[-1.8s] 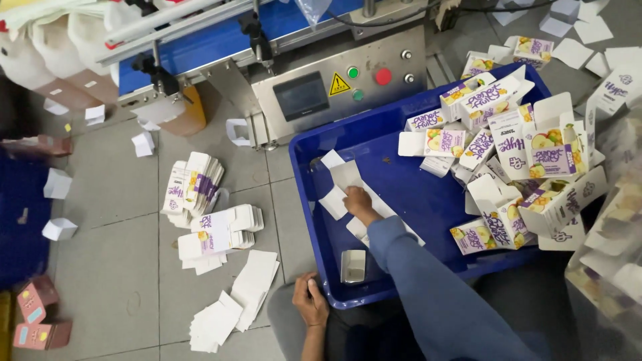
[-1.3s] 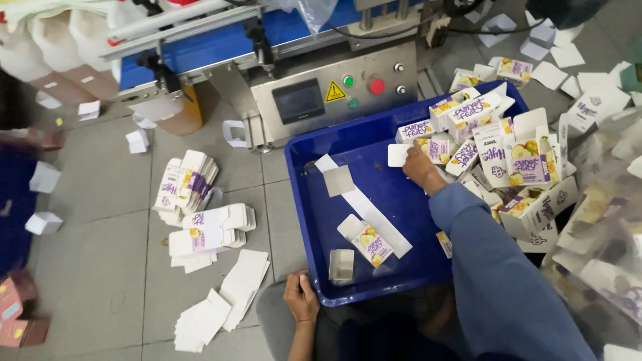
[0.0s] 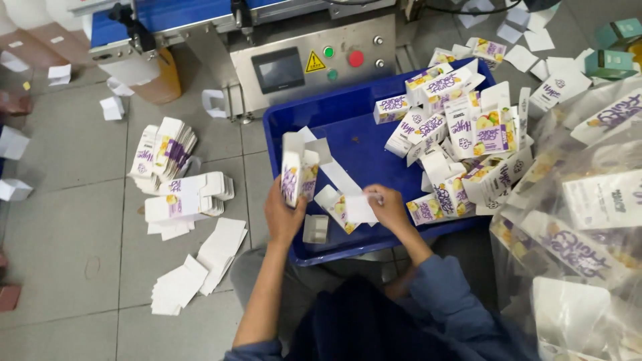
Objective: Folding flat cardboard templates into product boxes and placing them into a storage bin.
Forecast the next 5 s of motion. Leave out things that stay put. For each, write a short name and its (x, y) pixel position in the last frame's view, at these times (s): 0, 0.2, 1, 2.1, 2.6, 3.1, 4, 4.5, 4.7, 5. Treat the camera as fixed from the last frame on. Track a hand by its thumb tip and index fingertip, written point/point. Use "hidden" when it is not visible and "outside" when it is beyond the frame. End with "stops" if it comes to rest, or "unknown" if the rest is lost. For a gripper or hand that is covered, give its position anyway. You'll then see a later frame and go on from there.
white and purple fruit-print box: (297, 176) (307, 173) (307, 190) stops
white and purple fruit-print box: hidden hidden (368, 186) (243, 259) (251, 240) (304, 241) (284, 249) (282, 250) (286, 248) (281, 250)
white cardboard insert: (361, 208) (385, 204) (393, 225) (288, 288) (290, 282) (298, 236) (271, 254) (271, 255) hidden hidden
left hand: (303, 197)/(282, 176) (304, 190)/(292, 170) (338, 232)/(322, 176) (239, 249)/(230, 255) (273, 246)/(237, 238) (303, 249)/(281, 231) (288, 246)/(264, 238) (289, 244)/(265, 236) (295, 243)/(269, 239) (290, 245)/(264, 238)
right hand: (370, 199)/(364, 193) (393, 196)/(384, 187) (401, 209)/(379, 182) (301, 304)/(290, 286) (309, 291)/(290, 279) (327, 250)/(306, 228) (286, 266)/(268, 243) (291, 257)/(269, 241) (288, 251)/(272, 253) (284, 256)/(276, 242)

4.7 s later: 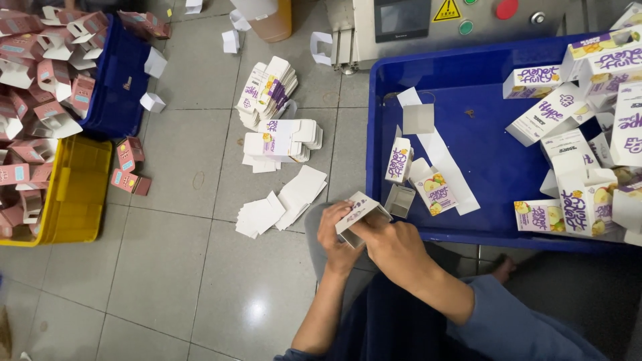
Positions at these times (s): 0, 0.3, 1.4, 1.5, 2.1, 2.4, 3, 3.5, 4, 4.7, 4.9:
white and purple fruit-print box: (361, 219) (356, 219) (414, 141) stops
white and purple fruit-print box: outside outside outside outside outside (406, 179) (331, 244) (339, 249) (342, 249) (306, 186) (405, 160)
white cardboard insert: hidden hidden hidden hidden hidden hidden (297, 182) (299, 189) (302, 184) (404, 223) (414, 267)
left hand: (375, 221)/(349, 209) (371, 223)/(346, 208) (332, 204)/(326, 194) (331, 205)/(325, 195) (334, 203)/(329, 193) (405, 221)/(363, 172) (347, 253)/(330, 236) (346, 251)/(340, 237) (348, 250)/(339, 236) (314, 195)/(295, 189) (413, 172)/(385, 151)
right hand: (367, 227)/(350, 225) (362, 231)/(356, 215) (503, 105)/(518, 89) (605, 104)/(639, 89) (629, 142)/outside (412, 203)/(423, 161) (318, 178)/(315, 169) (306, 196)/(312, 170) (310, 178)/(309, 166) (415, 218)/(415, 202) (417, 258)/(410, 242)

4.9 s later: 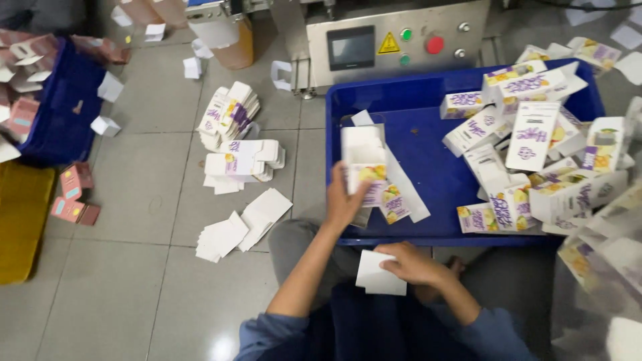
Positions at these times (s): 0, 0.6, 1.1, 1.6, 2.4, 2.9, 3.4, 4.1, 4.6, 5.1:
white and purple fruit-print box: (366, 174) (434, 204) stops
white cardboard insert: (380, 273) (385, 231) (380, 252) (384, 219) (333, 223) (334, 228) (335, 226) (336, 237) (338, 244) (341, 247)
left hand: (374, 183)/(348, 166) (374, 231)/(391, 217) (369, 246)/(393, 236) (340, 219)/(356, 202) (318, 221)/(314, 213) (322, 225)/(323, 226) (318, 225)/(316, 228) (325, 231)/(324, 222) (329, 242)/(328, 243) (315, 251)/(326, 239)
right hand: (382, 264)/(375, 249) (393, 226)/(400, 204) (380, 271)/(372, 222) (400, 225)/(402, 214) (339, 211)/(333, 202) (335, 214)/(339, 216) (349, 219)/(338, 203) (342, 225)/(336, 223) (348, 240)/(348, 240) (357, 238)/(344, 235)

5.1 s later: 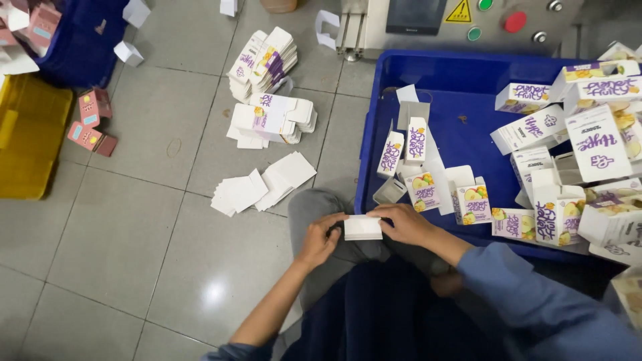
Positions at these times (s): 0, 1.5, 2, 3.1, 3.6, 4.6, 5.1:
white and purple fruit-print box: (472, 203) (472, 203) (462, 189) (370, 180) (372, 196) (366, 206) (357, 197)
white cardboard insert: (362, 228) hidden (356, 211) (384, 213) (446, 192) (373, 223) hidden
left hand: (334, 227)/(348, 218) (352, 218)/(351, 204) (350, 214)/(352, 210) (380, 215)/(374, 205) (376, 236)/(377, 228) (369, 218)/(352, 208) (362, 211)/(348, 202)
right hand: (380, 221)/(367, 215) (475, 154)/(471, 148) (453, 200)/(485, 160) (403, 244)/(413, 186) (460, 215)/(483, 187) (376, 218)/(363, 218) (359, 224)/(360, 207)

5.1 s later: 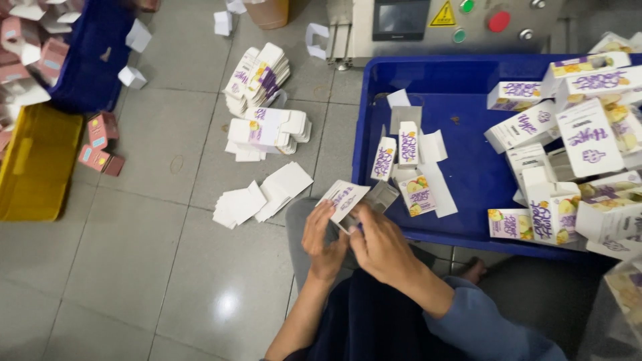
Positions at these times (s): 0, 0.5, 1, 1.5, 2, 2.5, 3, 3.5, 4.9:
white and purple fruit-print box: (345, 204) (453, 178) (436, 206) stops
white and purple fruit-print box: hidden hidden (526, 157) (532, 157) (519, 153) (378, 212) (334, 224) (326, 228) (416, 202)
white cardboard insert: (432, 146) (432, 146) (432, 146) (432, 146) (432, 146) (432, 146) (428, 141) (436, 139) (470, 188)
left hand: (349, 216)/(335, 208) (333, 217)/(311, 196) (321, 207)/(315, 196) (323, 207)/(318, 197) (320, 207)/(314, 199) (373, 221)/(371, 177) (354, 233)/(326, 220) (353, 232)/(328, 216) (427, 201)/(405, 178)
right hand: (347, 228)/(347, 212) (456, 173)/(464, 157) (471, 157)/(478, 144) (512, 161)/(533, 146) (503, 179)/(539, 148) (390, 234)/(375, 203) (433, 146)/(447, 141) (454, 140)/(453, 134) (466, 198)/(484, 186)

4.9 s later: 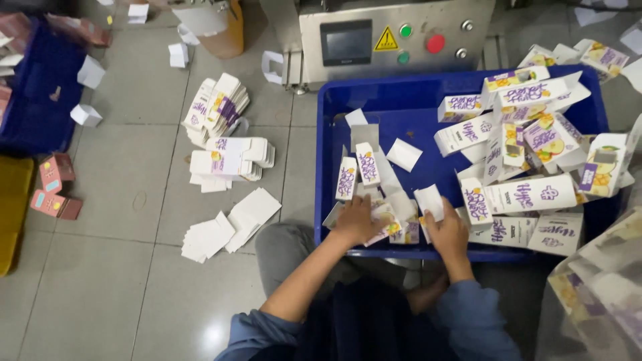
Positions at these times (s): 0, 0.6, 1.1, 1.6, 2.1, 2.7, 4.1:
white and purple fruit-print box: (367, 163) (373, 152) (355, 136) stops
white and purple fruit-print box: (379, 222) (365, 221) stops
white and purple fruit-print box: hidden hidden hidden (483, 167) (454, 152) (328, 209) (288, 221)
white cardboard insert: (429, 203) (433, 202) (432, 202) (458, 171) (439, 171) (426, 200) hidden
left hand: (389, 220)/(367, 198) (378, 173)/(354, 148) (357, 162)/(345, 137) (364, 164)/(349, 133) (353, 217)/(341, 187) (350, 222)/(329, 195) (300, 222)/(282, 210)
right hand: (426, 213)/(442, 199) (426, 212)/(441, 200) (425, 213)/(439, 200) (453, 180)/(473, 174) (440, 180)/(454, 178) (434, 221)/(440, 187) (305, 228)/(279, 227)

